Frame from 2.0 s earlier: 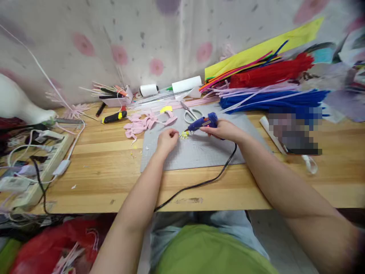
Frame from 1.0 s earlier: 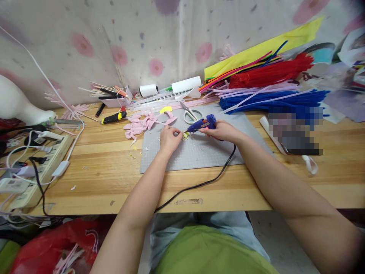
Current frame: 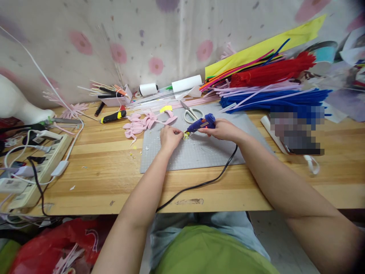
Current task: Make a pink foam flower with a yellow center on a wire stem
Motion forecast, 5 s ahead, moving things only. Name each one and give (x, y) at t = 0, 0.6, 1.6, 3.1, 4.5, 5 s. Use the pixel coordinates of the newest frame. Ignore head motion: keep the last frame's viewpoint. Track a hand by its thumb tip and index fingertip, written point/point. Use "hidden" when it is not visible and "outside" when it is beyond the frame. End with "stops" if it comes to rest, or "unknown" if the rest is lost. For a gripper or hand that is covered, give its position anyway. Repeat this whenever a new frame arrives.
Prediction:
blue hot glue gun: (203, 123) (212, 117) (222, 113) stops
yellow flower center with stamens: (186, 135) (185, 133) (179, 129) stops
left hand: (182, 132)/(182, 132) (180, 131)/(181, 131) (175, 128)/(176, 129) (179, 128)/(180, 129) stops
right hand: (197, 131)/(208, 136) (204, 124)/(213, 131) (219, 126)/(228, 120) (185, 130)/(183, 131) (186, 129)/(185, 130) (186, 129)/(186, 129)

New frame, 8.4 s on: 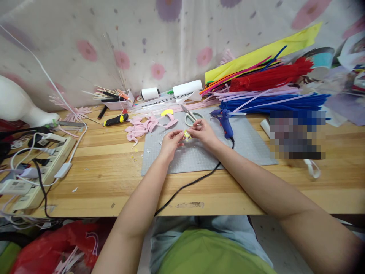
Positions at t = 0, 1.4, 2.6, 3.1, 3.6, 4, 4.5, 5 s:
left hand: (186, 131)/(183, 132) (184, 129)/(183, 132) (181, 128)/(181, 130) (167, 130)/(169, 127) (172, 134)/(176, 129) (164, 135)/(166, 130) (167, 136)/(171, 132) (165, 136)/(171, 136)
right hand: (186, 131)/(195, 125) (185, 132)/(192, 127) (188, 130)/(194, 128) (189, 132)/(188, 133) (199, 123)/(201, 129) (195, 135)/(192, 129) (197, 132)/(194, 128) (198, 131)/(195, 127)

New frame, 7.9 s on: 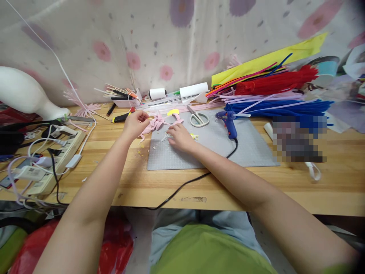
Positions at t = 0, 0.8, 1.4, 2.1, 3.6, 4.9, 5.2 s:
white-handled scissors: (197, 117) (197, 117) (197, 117) (195, 114) (180, 133) (198, 117) (198, 117)
thin white stamen strand: (152, 118) (173, 131) (179, 133) (173, 129) (158, 131) (186, 135) (189, 133)
left hand: (148, 122)/(149, 120) (173, 129)/(173, 129) (182, 136)/(176, 133) (173, 133)/(165, 130) (160, 132)/(151, 131) (188, 130)/(180, 129) (190, 129)/(184, 131)
right hand: (169, 138)/(166, 134) (174, 133)/(176, 131) (181, 133)/(181, 132) (195, 118)/(199, 118) (174, 140)/(182, 141) (188, 124)/(188, 124) (188, 130)/(192, 126)

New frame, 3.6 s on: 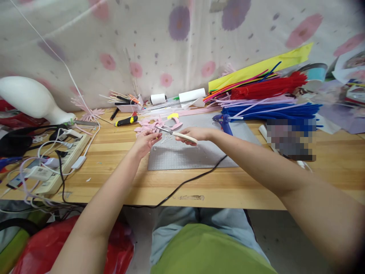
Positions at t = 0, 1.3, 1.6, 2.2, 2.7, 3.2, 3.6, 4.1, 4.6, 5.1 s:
white-handled scissors: (178, 135) (196, 120) stops
thin white stamen strand: (158, 133) (185, 137) (187, 135) hidden hidden hidden hidden hidden hidden hidden
left hand: (160, 134)/(152, 134) (187, 132)/(179, 131) (188, 132)/(183, 133) (187, 134)/(180, 133) (187, 135)/(182, 132) (189, 134)/(183, 132) (185, 132)/(180, 132) (191, 134)/(184, 132) (189, 133)/(183, 131) (186, 134)/(180, 132)
right hand: (173, 142)/(180, 142) (186, 127)/(187, 127) (187, 132)/(191, 129) (188, 133)/(191, 129) (189, 132)/(192, 129) (188, 136)/(189, 129) (192, 134)/(194, 128) (188, 137)/(190, 129) (189, 135)/(191, 130) (195, 133)/(196, 127)

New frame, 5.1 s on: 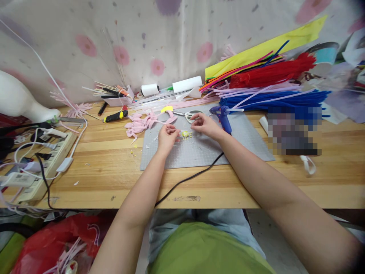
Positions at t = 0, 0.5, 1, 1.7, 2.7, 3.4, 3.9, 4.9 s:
blue hot glue gun: (222, 113) (222, 113) (222, 113) (222, 113) (232, 114) (236, 100) (215, 107) (203, 123)
right hand: (191, 128)/(191, 121) (186, 131)/(187, 123) (192, 128)/(192, 121) (186, 133)/(183, 128) (222, 127)/(236, 127) (230, 110)/(244, 99) (209, 121)/(210, 108) (198, 130)/(207, 135)

